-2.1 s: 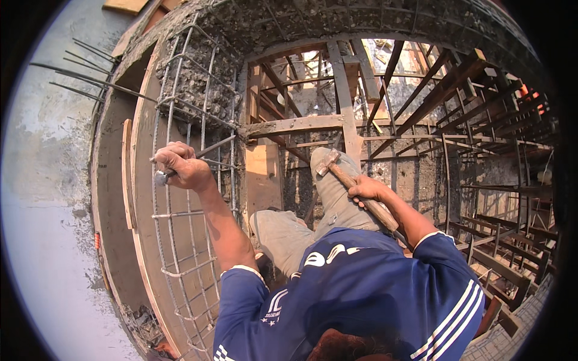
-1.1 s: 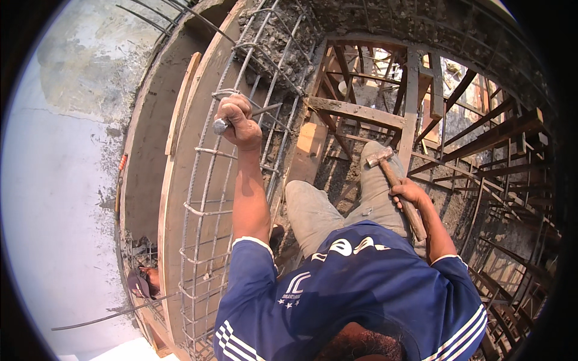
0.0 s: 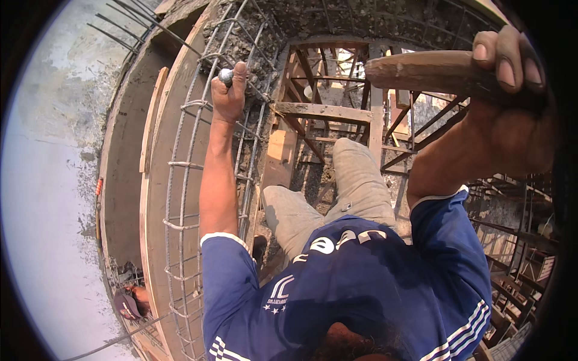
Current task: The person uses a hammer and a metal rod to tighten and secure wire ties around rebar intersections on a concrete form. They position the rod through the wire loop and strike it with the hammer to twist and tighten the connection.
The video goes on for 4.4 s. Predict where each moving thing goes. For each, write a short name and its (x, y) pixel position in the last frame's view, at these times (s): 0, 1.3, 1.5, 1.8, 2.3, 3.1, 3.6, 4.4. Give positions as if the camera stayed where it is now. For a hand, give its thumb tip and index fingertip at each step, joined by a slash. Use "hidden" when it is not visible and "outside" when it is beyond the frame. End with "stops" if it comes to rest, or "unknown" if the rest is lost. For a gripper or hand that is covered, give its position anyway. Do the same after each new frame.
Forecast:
long steel chisel rod: (244, 86) (284, 160) (294, 164) (290, 155) (293, 145) (294, 146) (216, 159) (279, 201)
wooden-handled hammer: (479, 74) (345, 185) (361, 188) (367, 190) (424, 154) (464, 177) (405, 186) (385, 193)
left hand: (242, 65)/(241, 87) (316, 172)/(299, 175) (337, 190)/(326, 188) (341, 162)/(323, 170) (342, 140)/(324, 149) (340, 139)/(326, 147) (249, 134)/(259, 146) (299, 228)/(295, 223)

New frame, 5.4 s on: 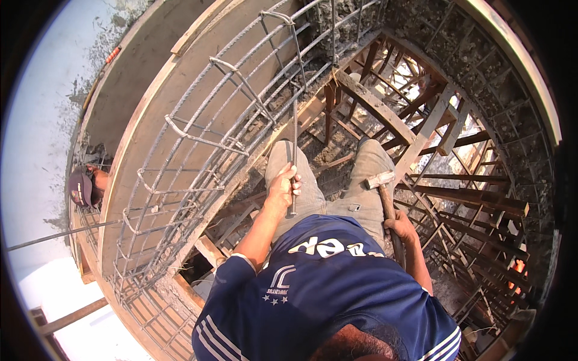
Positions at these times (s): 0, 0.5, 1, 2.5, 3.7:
long steel chisel rod: (294, 152) (311, 158) (316, 183) (309, 67) (330, 70)
wooden-handled hammer: (389, 213) (386, 208) (378, 205) (382, 135) (354, 97)
left hand: (292, 166)/(293, 162) (310, 169)/(319, 177) (314, 180)/(318, 198) (293, 61)/(314, 63) (347, 59)/(335, 75)
right hand: (384, 224)/(386, 223) (380, 218)/(383, 220) (373, 212)/(376, 214) (365, 153)/(374, 141) (341, 80)/(365, 43)

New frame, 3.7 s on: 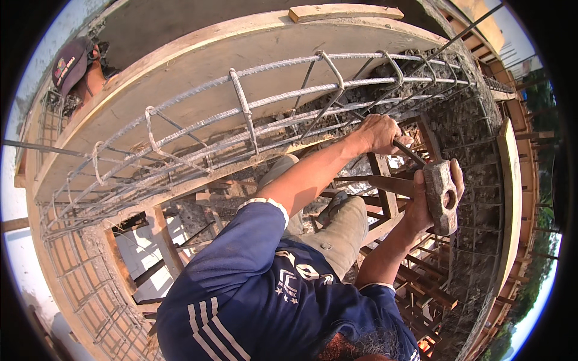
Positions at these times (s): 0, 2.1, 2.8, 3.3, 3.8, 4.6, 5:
long steel chisel rod: (388, 137) (386, 141) (389, 142) (379, 127) (378, 131) (361, 195) (330, 189)
wooden-handled hammer: (417, 190) (501, 318) (476, 310) (450, 214) (495, 345) (337, 254) (339, 253)
left hand: (410, 142)/(388, 142) (418, 142)/(394, 148) (419, 143)/(391, 148) (413, 125)/(398, 131) (408, 123)/(388, 132) (387, 230)/(366, 215) (338, 220)/(331, 204)

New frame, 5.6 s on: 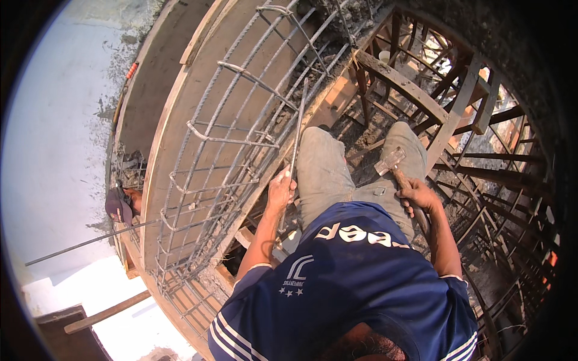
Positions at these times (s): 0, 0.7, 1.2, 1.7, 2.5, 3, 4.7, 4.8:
long steel chisel rod: (294, 155) (290, 174) (295, 170) (311, 146) (283, 145) (296, 143) (301, 131) (300, 133)
left hand: (287, 176)/(289, 169) (296, 194)/(290, 186) (290, 194)/(289, 186) (291, 174)/(291, 165) (284, 166)/(280, 155) (292, 172)/(290, 162) (299, 154)/(296, 145) (299, 156)/(296, 146)

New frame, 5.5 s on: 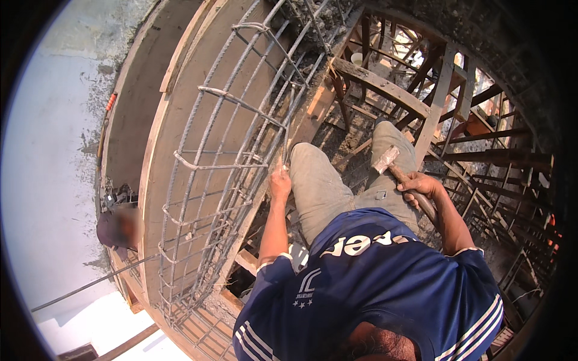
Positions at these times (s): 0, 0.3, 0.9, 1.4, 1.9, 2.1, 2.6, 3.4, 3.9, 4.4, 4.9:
long steel chisel rod: (286, 143) (311, 148) (288, 144) (311, 154) (290, 160) (293, 180) (285, 156) (281, 158) (286, 176) (281, 152) (278, 166)
left hand: (285, 169)/(283, 161) (295, 182)/(294, 169) (289, 169)/(287, 164) (298, 188)/(297, 178) (294, 191)/(290, 180) (291, 216)/(287, 205) (286, 181)/(281, 170) (278, 189)/(274, 177) (281, 207)/(278, 195) (283, 177)/(278, 167) (277, 193)/(273, 183)

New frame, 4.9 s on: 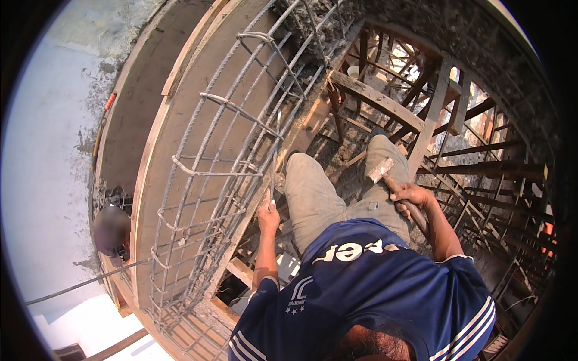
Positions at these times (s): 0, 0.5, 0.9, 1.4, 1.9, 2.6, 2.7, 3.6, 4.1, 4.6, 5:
long steel chisel rod: (274, 173) (275, 186) (283, 176) (290, 173) (282, 154) (284, 160) (281, 151) (292, 138) (312, 160) (345, 122) (351, 116)
wooden-handled hammer: (398, 191) (399, 190) (398, 189) (400, 191) (400, 190) (399, 192) (399, 191) (398, 191) (400, 195) (435, 200) (499, 240)
left hand: (272, 201)/(267, 190) (272, 215)/(269, 204) (283, 200)/(280, 190) (283, 205)/(281, 195) (283, 177)/(280, 170) (284, 184)/(280, 176) (282, 177)/(279, 172) (286, 165)/(287, 154) (306, 179)/(310, 169) (333, 112)/(344, 114) (343, 104)/(349, 114)
right hand: (392, 197)/(395, 197) (392, 196)/(395, 198) (392, 196)/(395, 197) (393, 195)/(396, 197) (393, 196)/(394, 197) (393, 197)/(394, 197) (392, 197)/(394, 197) (392, 196)/(395, 197) (392, 206)/(395, 203) (423, 206)/(427, 199) (502, 228)/(508, 221)

